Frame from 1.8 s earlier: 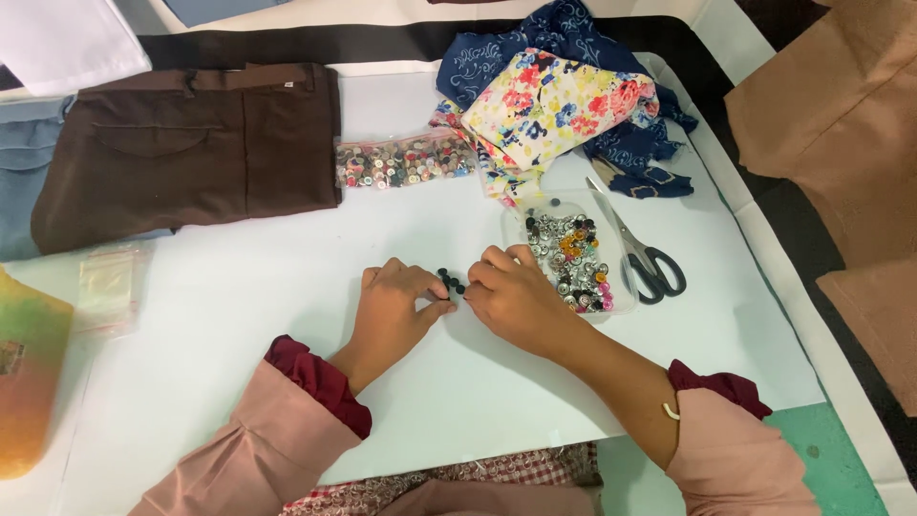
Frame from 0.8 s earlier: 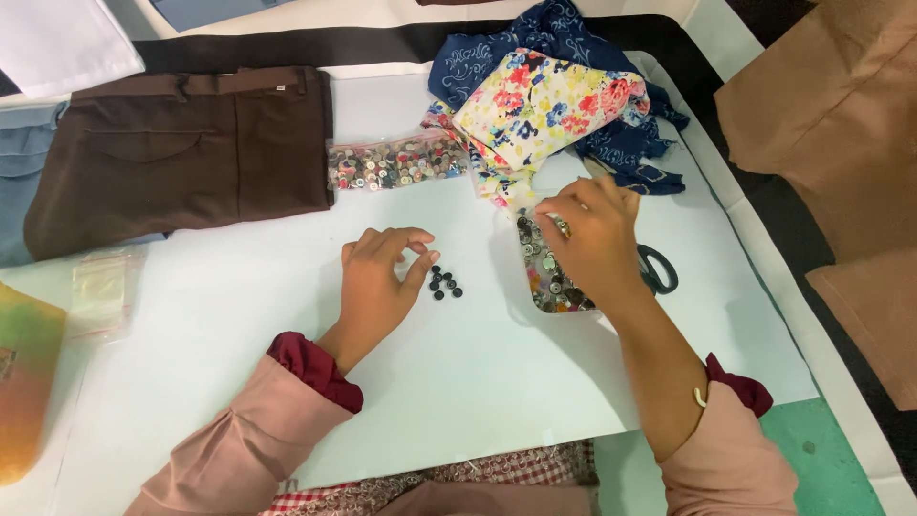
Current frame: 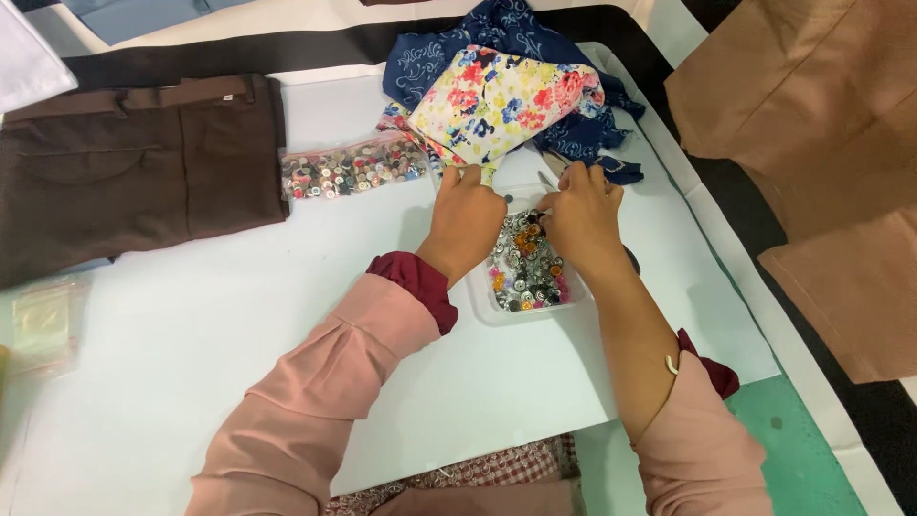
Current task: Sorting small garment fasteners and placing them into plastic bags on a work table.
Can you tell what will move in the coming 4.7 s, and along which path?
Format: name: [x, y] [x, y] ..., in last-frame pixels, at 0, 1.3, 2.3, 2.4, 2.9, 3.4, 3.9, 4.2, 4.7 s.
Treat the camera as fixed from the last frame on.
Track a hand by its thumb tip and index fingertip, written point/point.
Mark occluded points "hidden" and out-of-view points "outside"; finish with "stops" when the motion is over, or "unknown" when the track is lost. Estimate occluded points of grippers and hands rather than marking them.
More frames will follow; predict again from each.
small clear zip bag: hidden hidden hidden hidden hidden hidden outside outside [93, 312]
black button: [543, 214] [539, 212] [420, 304] stops
black button: hidden [496, 207] [401, 310] stops
left hand: [482, 212]/[489, 220] [496, 213]/[502, 202] [393, 320]/[393, 314] [393, 319]/[391, 312] [186, 344]/[167, 326] [22, 451]/outside [29, 419]/outside [29, 412]/outside [113, 328]/[5, 273]
right hand: [548, 221]/[546, 215] [546, 217]/[550, 213] [424, 309]/[432, 307] [424, 310]/[430, 303] [385, 289]/[393, 281] [139, 383]/[138, 384] [56, 376]/[66, 373] [40, 376]/[42, 375] [126, 303]/[119, 297]

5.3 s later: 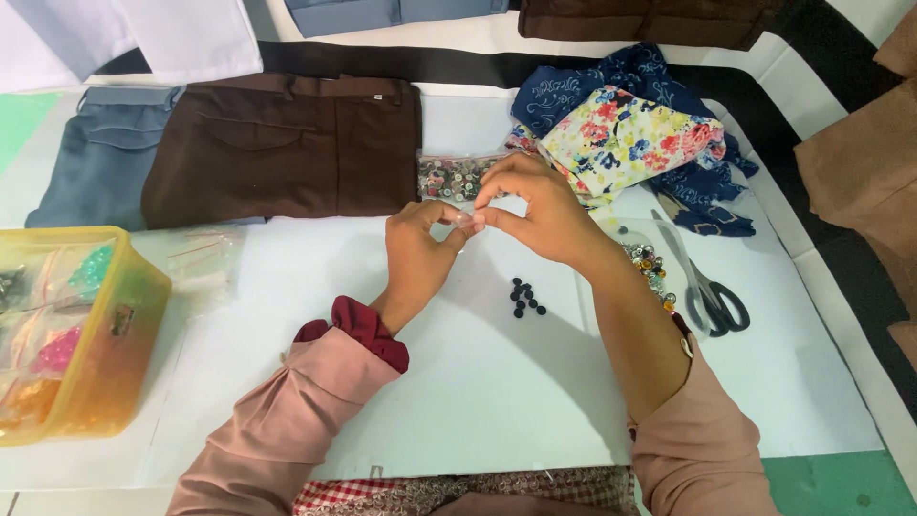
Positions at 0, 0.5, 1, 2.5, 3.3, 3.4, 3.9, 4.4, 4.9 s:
small clear zip bag: [460, 229] [469, 241] [465, 251] [464, 252] [458, 251] [459, 252] [461, 255] [465, 261] [468, 259]
black button: hidden hidden hidden [513, 297] [518, 301] [518, 302] [509, 222] hidden hidden
left hand: [478, 225]/[468, 224] [486, 262]/[459, 234] [490, 254]/[476, 228] [492, 257]/[469, 226] [486, 249]/[465, 219] [486, 249]/[466, 221] [488, 254]/[468, 223] [496, 263]/[474, 226] [493, 260]/[474, 226]
right hand: [480, 213]/[479, 208] [483, 239]/[475, 236] [495, 231]/[485, 229] [485, 235]/[485, 221] [518, 307]/[511, 286] [519, 304]/[512, 286] [514, 233]/[505, 219] [488, 251]/[487, 235] [543, 308]/[523, 289]

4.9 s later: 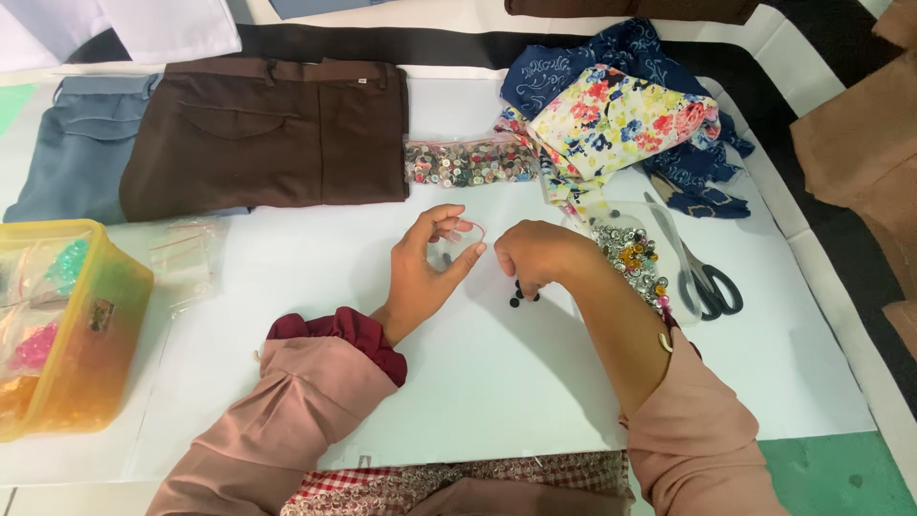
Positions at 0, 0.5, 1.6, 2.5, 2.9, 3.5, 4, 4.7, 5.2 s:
small clear zip bag: [456, 245] [455, 246] [455, 247] [457, 249] [452, 243] [455, 246] [451, 245] [459, 238] [396, 252]
black button: [514, 302] [514, 302] [514, 302] [514, 302] [525, 314] [500, 233] hidden hidden hidden
black button: [519, 285] [505, 240] hidden hidden hidden hidden hidden hidden hidden
left hand: [482, 246]/[461, 212] [480, 245]/[460, 213] [481, 246]/[462, 212] [485, 251]/[466, 216] [471, 240]/[459, 213] [480, 248]/[462, 213] [484, 255]/[459, 211] [442, 218]/[449, 228] [368, 226]/[375, 230]
right hand: [535, 294]/[514, 275] [512, 250]/[504, 241] [545, 308]/[519, 291] [478, 232]/[479, 208] [524, 314]/[519, 290] [496, 235]/[505, 230] [464, 253]/[468, 243] [458, 225]/[463, 186] [401, 271]/[406, 263]

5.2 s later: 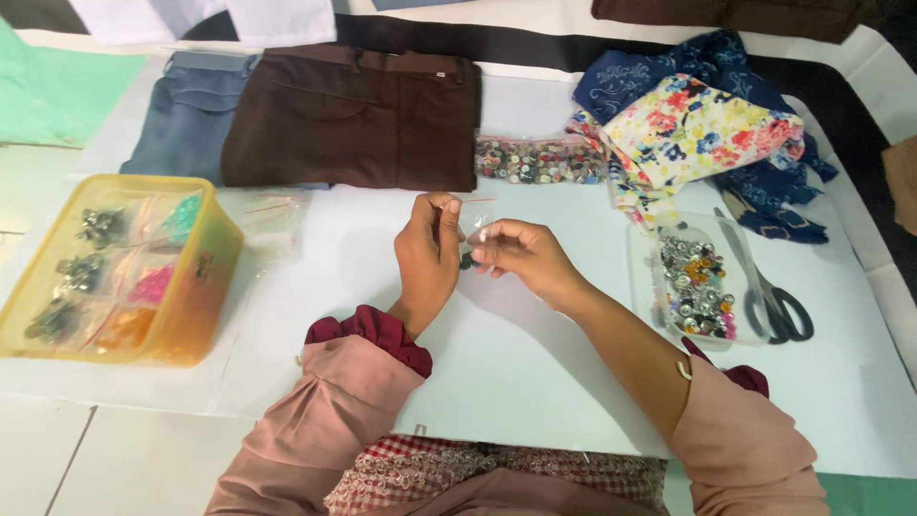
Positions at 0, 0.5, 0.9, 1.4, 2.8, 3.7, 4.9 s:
small clear zip bag: [471, 232] [323, 255] [58, 313] [39, 338] hidden hidden hidden
orange button: hidden hidden hidden hidden hidden [691, 251] [546, 264]
orange button: hidden hidden hidden hidden hidden [712, 249] [567, 260]
left hand: [450, 204]/[456, 208] [314, 247]/[288, 232] [83, 320]/[54, 312] outside/[16, 338] [672, 258]/[679, 256] [692, 255]/[691, 251] [544, 262]/[553, 263]
right hand: [473, 251]/[476, 245] [338, 255]/[345, 245] [98, 294]/[69, 282] [99, 307]/[82, 320] [714, 258]/[707, 260] [705, 257]/[708, 255] [567, 267]/[564, 266]

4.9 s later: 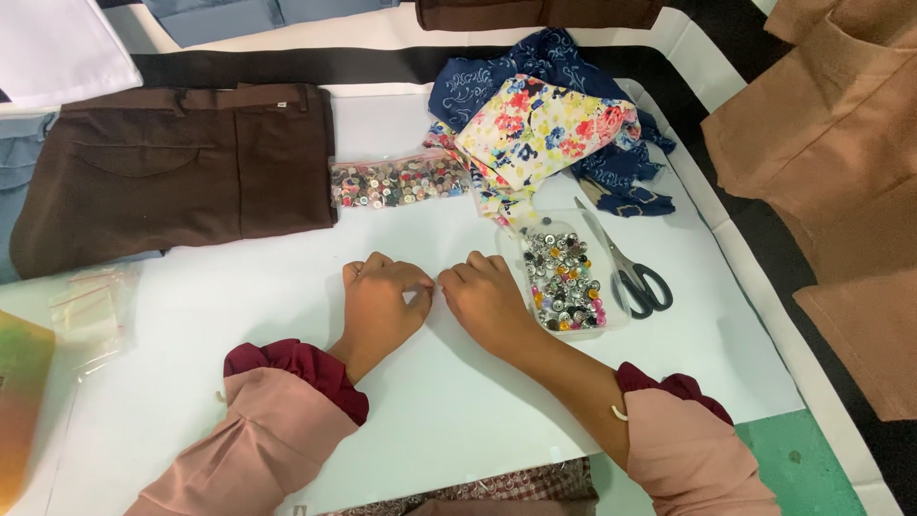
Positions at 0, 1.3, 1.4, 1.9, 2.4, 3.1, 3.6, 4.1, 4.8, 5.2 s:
orange button: [440, 284] [459, 287] [459, 287] [459, 287] [459, 287] [459, 287] [459, 287] [459, 287] [459, 287] hidden
orange button: hidden hidden hidden [446, 263] [434, 292] [431, 284] [431, 284] [431, 284] hidden hidden
orange button: hidden hidden hidden [495, 242] [445, 282] stops
orange button: hidden hidden hidden hidden hidden hidden hidden [560, 256] [501, 244] [457, 295]
orange button: hidden hidden hidden hidden hidden hidden hidden [551, 278] [450, 263] [433, 295]
left hand: [421, 290]/[428, 289] [549, 246]/[551, 248] [551, 246]/[552, 244] [440, 266]/[443, 258] [431, 300]/[433, 290] [535, 288]/[536, 291] [528, 281]/[530, 287] [535, 272]/[548, 272] [442, 269]/[450, 250] [423, 314]/[426, 291]
right hand: [448, 288]/[444, 287] [590, 259]/[585, 263] [587, 259]/[582, 263] [505, 240]/[503, 240] [464, 297]/[461, 293] [559, 271]/[556, 271] [571, 260]/[558, 258] [557, 271]/[561, 265] [502, 249]/[500, 239] [465, 302]/[463, 296]

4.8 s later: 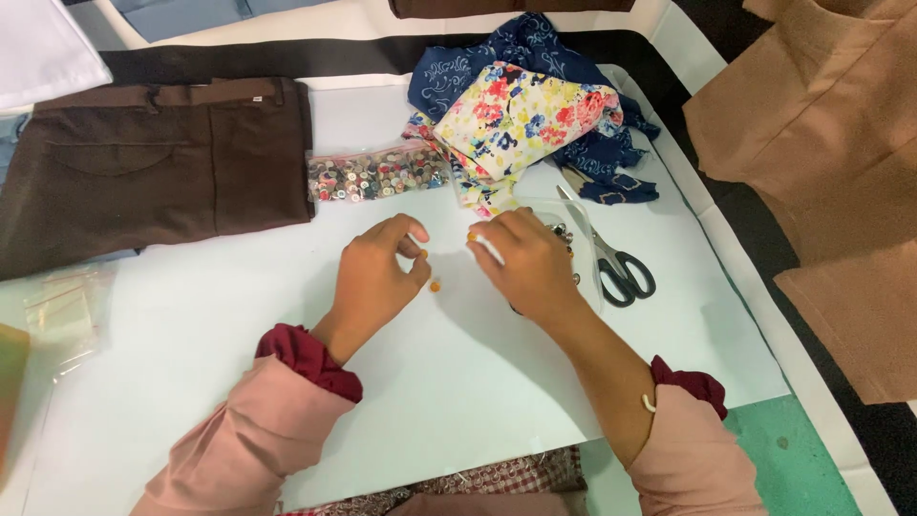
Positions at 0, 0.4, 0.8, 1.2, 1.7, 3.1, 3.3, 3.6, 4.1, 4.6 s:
orange button: [474, 235] [434, 288] [423, 289] [422, 290] [435, 284] [435, 284] hidden hidden hidden hidden
orange button: [423, 255] [408, 288] [412, 288] hidden hidden hidden hidden hidden hidden hidden
orange button: hidden hidden hidden hidden hidden hidden [526, 228] [452, 269] [439, 296] hidden
left hand: [416, 261]/[422, 241] [399, 308]/[402, 284] [409, 300]/[406, 284] [408, 299]/[407, 279] [413, 292]/[420, 279] [515, 264]/[521, 261] [497, 247]/[507, 231] [422, 268]/[430, 248] [417, 299]/[421, 283] [500, 314]/[506, 302]
right hand: [476, 240]/[473, 230] [443, 295]/[440, 289] [440, 296]/[434, 287] [442, 292]/[434, 286] [519, 244]/[514, 240] [553, 250]/[553, 246] [530, 232]/[534, 223] [455, 275]/[456, 265] [453, 290]/[453, 284] [538, 313]/[534, 312]

